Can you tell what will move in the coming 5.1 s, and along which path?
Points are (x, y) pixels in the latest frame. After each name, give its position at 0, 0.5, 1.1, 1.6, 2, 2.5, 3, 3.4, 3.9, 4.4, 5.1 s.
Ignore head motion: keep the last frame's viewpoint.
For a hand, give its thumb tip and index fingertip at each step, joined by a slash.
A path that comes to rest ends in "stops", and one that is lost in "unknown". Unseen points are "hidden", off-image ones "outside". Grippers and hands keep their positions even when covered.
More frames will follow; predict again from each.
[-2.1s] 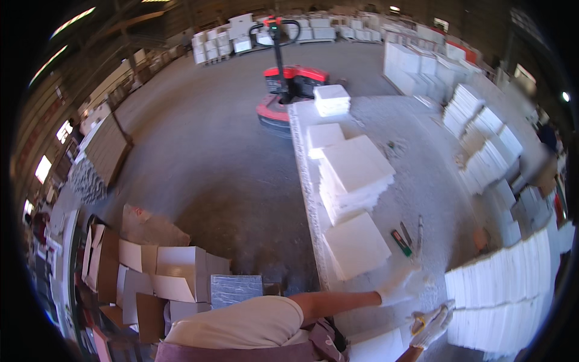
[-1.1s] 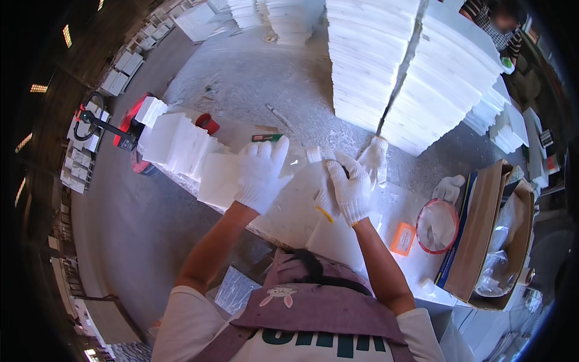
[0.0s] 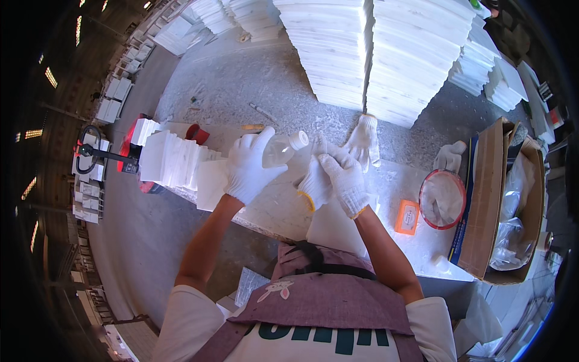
clear plastic bottle with white cap: (270, 154) (260, 161) (262, 178) (269, 179) (273, 182) (276, 174) (264, 160) (254, 150) (251, 145) (249, 141) (253, 133)
white knit glove with yellow cuff: (318, 176) (332, 156) (345, 161) (345, 161) (346, 162) (333, 148) (310, 170) (304, 172) (303, 173) (301, 172) (310, 165)
left hand: (280, 167)/(270, 129) (272, 175)/(245, 147) (275, 189)/(244, 164) (283, 190)/(252, 165) (287, 193)/(258, 166) (291, 184)/(265, 155) (275, 169)/(263, 134) (268, 155)/(267, 125) (265, 149)/(270, 122) (261, 143)/(270, 119) (268, 130)/(280, 109)
right hand: (323, 158)/(319, 147) (322, 146)/(314, 137) (361, 144)/(376, 132) (363, 146)/(373, 136) (346, 154)/(349, 147) (338, 137)/(340, 130) (313, 152)/(311, 140) (310, 156)/(309, 146) (310, 155)/(309, 146) (308, 156)/(308, 147) (318, 145)/(314, 135)

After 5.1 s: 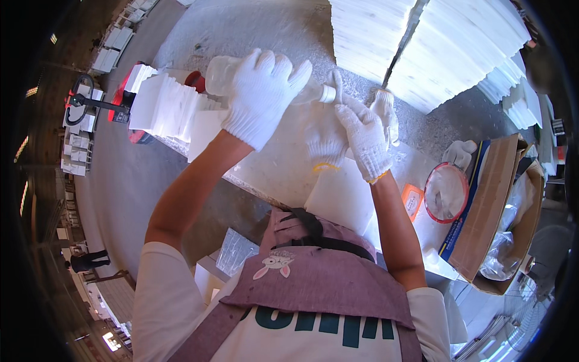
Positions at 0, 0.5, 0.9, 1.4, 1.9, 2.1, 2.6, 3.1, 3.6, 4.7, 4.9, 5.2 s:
clear plastic bottle with white cap: (269, 83) (268, 80) (266, 82) (272, 87) (266, 87) (278, 98) (267, 109) stops
white knit glove with yellow cuff: (326, 129) (324, 130) (321, 135) (321, 141) (313, 138) (318, 137) (406, 184) (388, 203) (385, 195) (385, 195) (384, 207) (383, 204)
left hand: (287, 82)/(305, 62) (286, 79)/(304, 61) (284, 81)/(301, 62) (290, 87)/(310, 70) (284, 90)/(302, 71) (292, 108)/(292, 75) (289, 113)/(257, 92) (282, 112)/(258, 92) (276, 123)/(250, 103) (343, 223)/(351, 214) stops
right hand: (338, 109)/(334, 98) (340, 110)/(336, 100) (338, 114)/(334, 104) (338, 120)/(333, 110) (330, 119)/(323, 111) (338, 121)/(329, 112) (425, 183)/(426, 165) (396, 191)/(397, 171) (387, 195)/(390, 172) (384, 193)/(387, 179) (384, 203)/(387, 189) (386, 200)/(388, 183)

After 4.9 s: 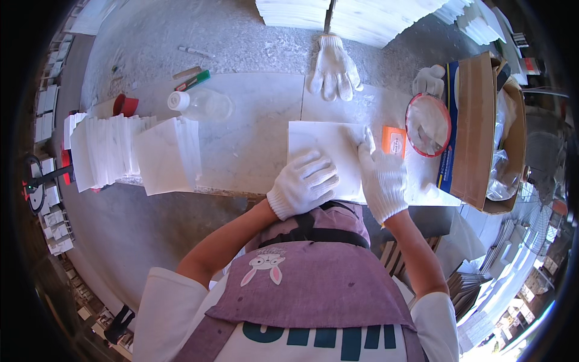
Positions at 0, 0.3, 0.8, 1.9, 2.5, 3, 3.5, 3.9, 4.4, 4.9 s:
white knit glove with yellow cuff: (369, 161) (367, 159) (367, 159) (366, 153) (367, 161) (365, 147) (367, 158) (366, 145) (404, 143) (317, 151)
square white marble tile: (327, 160) (325, 160) (327, 159) (326, 159) (325, 158) (325, 158) (325, 159) (326, 159) (324, 157) (314, 156)
left hand: (330, 193)/(337, 182) (331, 192)/(336, 182) (329, 191)/(336, 181) (329, 191)/(337, 179) (329, 193)/(337, 181) (330, 192)/(338, 181) (329, 191)/(337, 180) (330, 191)/(335, 182) (328, 190)/(331, 177) (313, 197)/(313, 184)
right hand: (368, 158)/(366, 142) (369, 153)/(366, 135) (369, 151)/(366, 135) (365, 144)/(366, 132) (369, 150)/(363, 134) (366, 141)/(364, 134) (366, 143)/(362, 131) (362, 137)/(354, 118) (403, 128)/(383, 100) (317, 167)/(296, 152)

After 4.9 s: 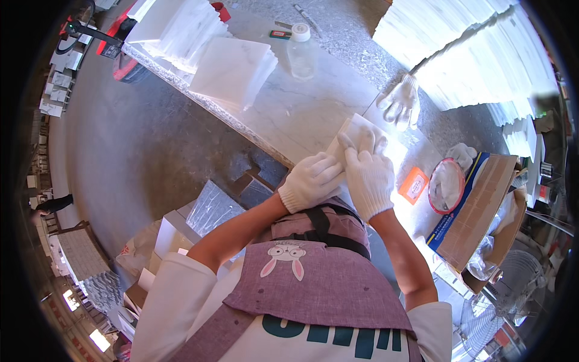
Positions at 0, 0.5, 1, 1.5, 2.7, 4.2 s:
white knit glove with yellow cuff: (364, 150) (360, 151) (351, 145) (373, 112) (360, 142) (364, 243)
square white marble tile: (360, 152) (367, 157) (351, 153) hidden hidden (341, 197)
left hand: (335, 187)/(346, 175) (337, 185)/(346, 172) (341, 190)/(340, 186) (349, 181)/(351, 175) (343, 183)/(353, 175) (316, 183)/(323, 176)
right hand: (355, 164)/(347, 141) (353, 156)/(349, 130) (350, 163)/(351, 140) (344, 156)/(347, 129) (353, 152)/(352, 122) (361, 229)/(356, 207)

